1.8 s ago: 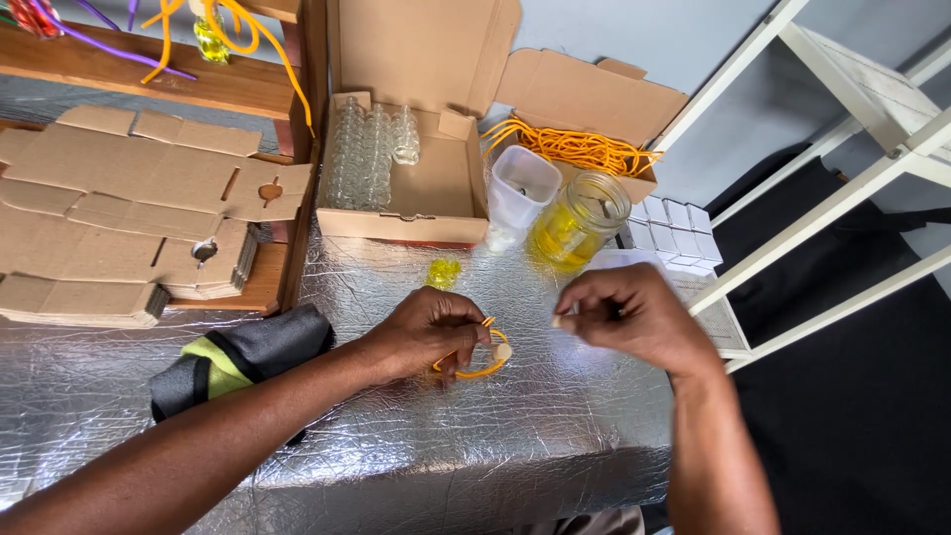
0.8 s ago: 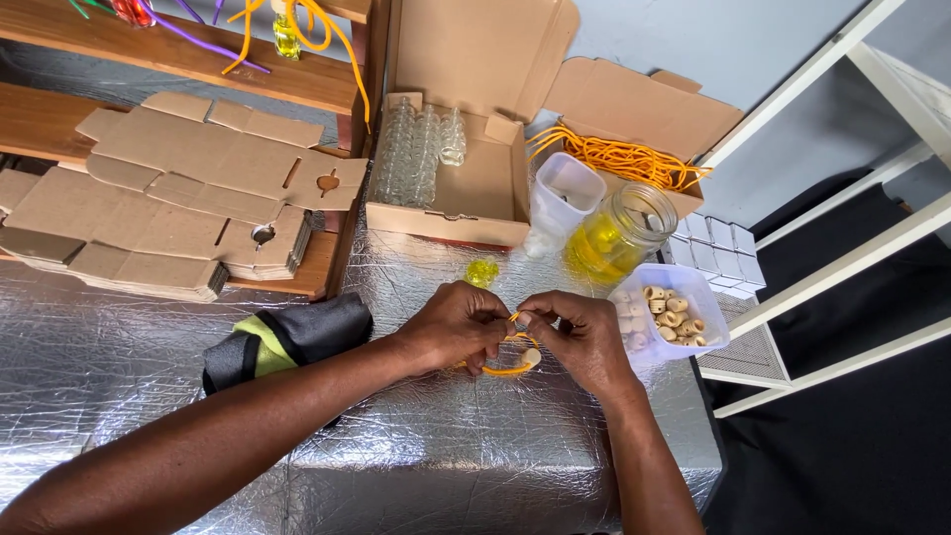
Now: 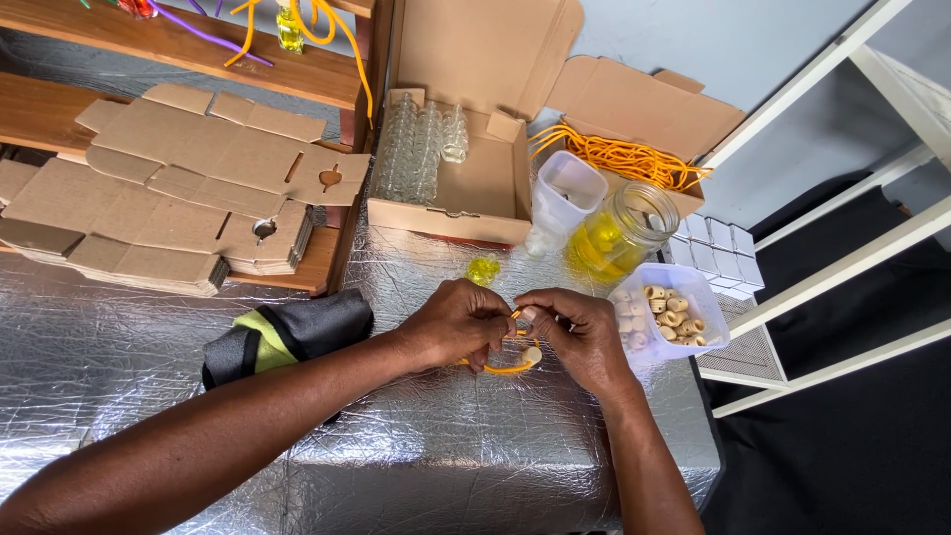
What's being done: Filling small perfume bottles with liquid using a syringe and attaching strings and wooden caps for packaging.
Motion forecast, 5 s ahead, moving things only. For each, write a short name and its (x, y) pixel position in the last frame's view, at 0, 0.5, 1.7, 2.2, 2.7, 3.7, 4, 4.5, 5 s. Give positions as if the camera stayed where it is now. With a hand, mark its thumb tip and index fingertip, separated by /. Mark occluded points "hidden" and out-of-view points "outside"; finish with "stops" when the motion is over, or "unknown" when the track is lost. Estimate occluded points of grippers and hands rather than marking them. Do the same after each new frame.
orange cord with wooden cap: (526, 360) (526, 359) (527, 360) (500, 354) (497, 352) stops
left hand: (505, 328)/(517, 329) (507, 328)/(517, 328) (502, 322)/(514, 326) (510, 314)/(521, 316) (510, 316)/(516, 320) (498, 307)/(503, 311) (503, 310)/(508, 313) stops
right hand: (524, 305)/(517, 303) (523, 306)/(515, 305) (523, 315)/(522, 309) (528, 311)/(528, 312) (527, 309)/(525, 309) (548, 312)/(535, 304) (535, 300)/(528, 290) stops

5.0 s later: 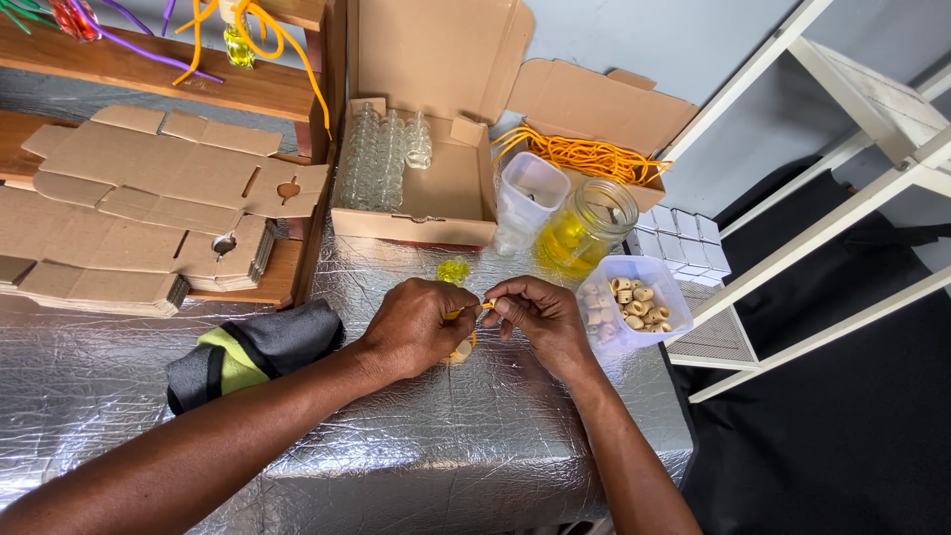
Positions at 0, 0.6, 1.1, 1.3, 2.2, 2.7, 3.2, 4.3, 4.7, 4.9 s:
orange cord with wooden cap: (462, 348) (461, 350) (463, 348) (462, 347) (461, 348) (500, 302) (507, 285) (498, 288) (496, 287) (488, 294)
left hand: (471, 315)/(479, 314) (468, 319)/(470, 324) (467, 318)/(468, 328) (469, 315)/(469, 327) (469, 309)/(478, 315) (486, 313)/(490, 311) (480, 295)/(482, 308) (479, 298)/(482, 311) (478, 293)/(481, 310) (478, 291)/(482, 311)
right hand: (495, 301)/(488, 294) (493, 306)/(485, 300) (485, 306)/(478, 302) (487, 310)/(485, 299) (490, 307)/(487, 301) (534, 293)/(531, 287) (562, 276)/(561, 273) (545, 266)/(528, 279) (542, 266)/(528, 276) (520, 281)/(506, 256)

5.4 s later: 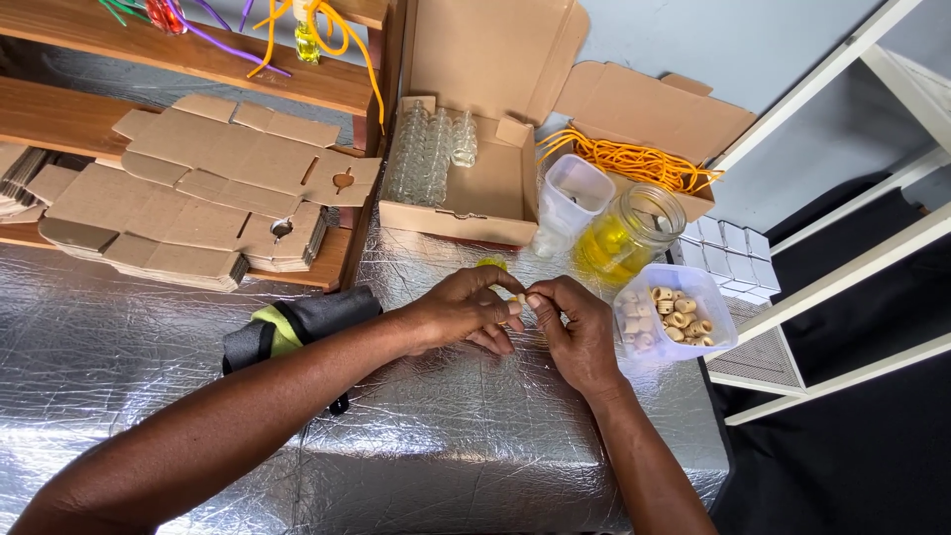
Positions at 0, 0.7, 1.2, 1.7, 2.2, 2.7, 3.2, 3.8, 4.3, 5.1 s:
right hand: (532, 290)/(525, 295) (535, 293)/(523, 309) (521, 306)/(521, 309) (528, 298)/(527, 306) (528, 306)/(523, 308) (529, 308)/(523, 308) (533, 299)/(525, 298) (530, 311)/(525, 304) (532, 304)/(523, 296) (544, 308)/(531, 301)

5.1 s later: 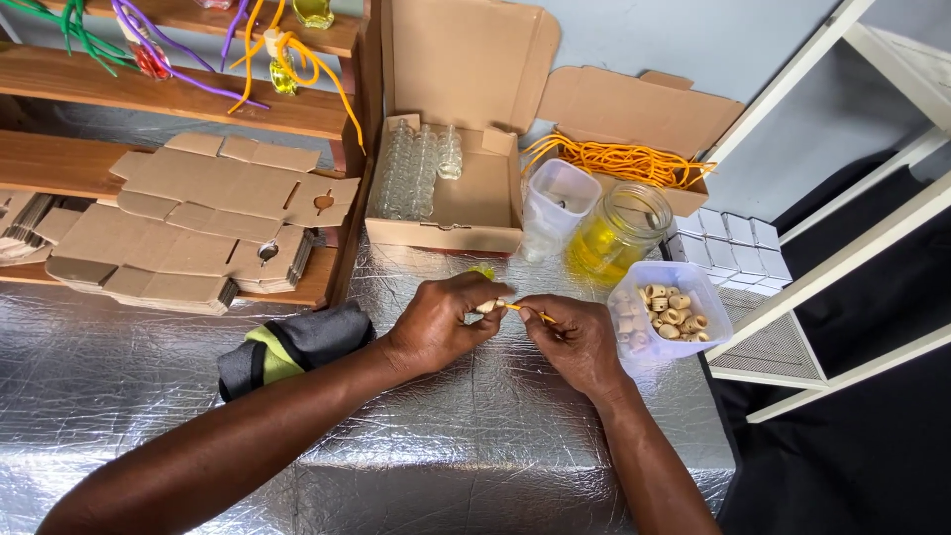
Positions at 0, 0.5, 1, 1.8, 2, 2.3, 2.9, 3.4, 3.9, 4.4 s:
orange cord with wooden cap: (502, 306) (502, 305) (492, 298) (506, 254) (502, 259) (490, 266) (496, 268) (492, 263) (489, 266) (493, 272)
small wooden bead: (501, 303) (494, 304) (501, 283) (510, 252) (508, 255) (506, 259) (502, 267) (499, 262) (493, 264) hidden
left hand: (494, 309)/(512, 296) (506, 314)/(510, 301) (505, 315)/(506, 266) (484, 288)/(487, 262) (485, 289)/(494, 263) (477, 286)/(494, 267) (480, 293)/(487, 274) (484, 278)/(491, 267) (487, 276)/(489, 272) (486, 285)/(496, 281)
right hand: (530, 312)/(516, 306) (527, 312)/(516, 305) (495, 311)/(488, 291) (509, 263)/(497, 237) (505, 268)/(489, 243) (497, 273)/(476, 254) (495, 279)/(485, 259) (490, 268)/(477, 247) (494, 267)/(478, 248) (497, 274)/(489, 264)

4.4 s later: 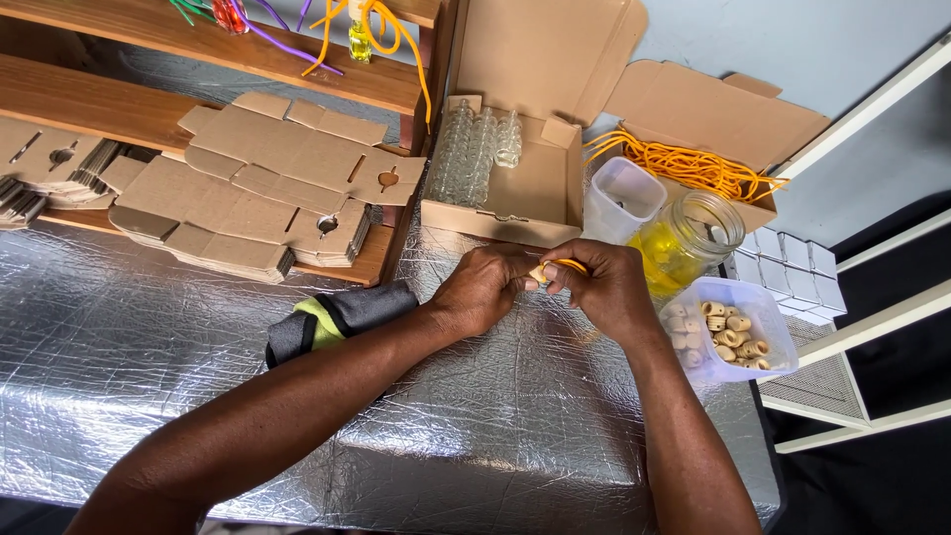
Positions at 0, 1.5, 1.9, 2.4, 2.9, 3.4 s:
left hand: (536, 282)/(546, 279) (536, 283)/(549, 273) (536, 279)/(553, 269) (531, 284)/(542, 242) (527, 276)/(536, 233) (525, 276)/(533, 231)
right hand: (550, 271)/(542, 261) (561, 272)/(548, 259) (564, 272)/(551, 257) (554, 266)/(559, 277) (550, 270)/(549, 260) (551, 271)/(550, 266)

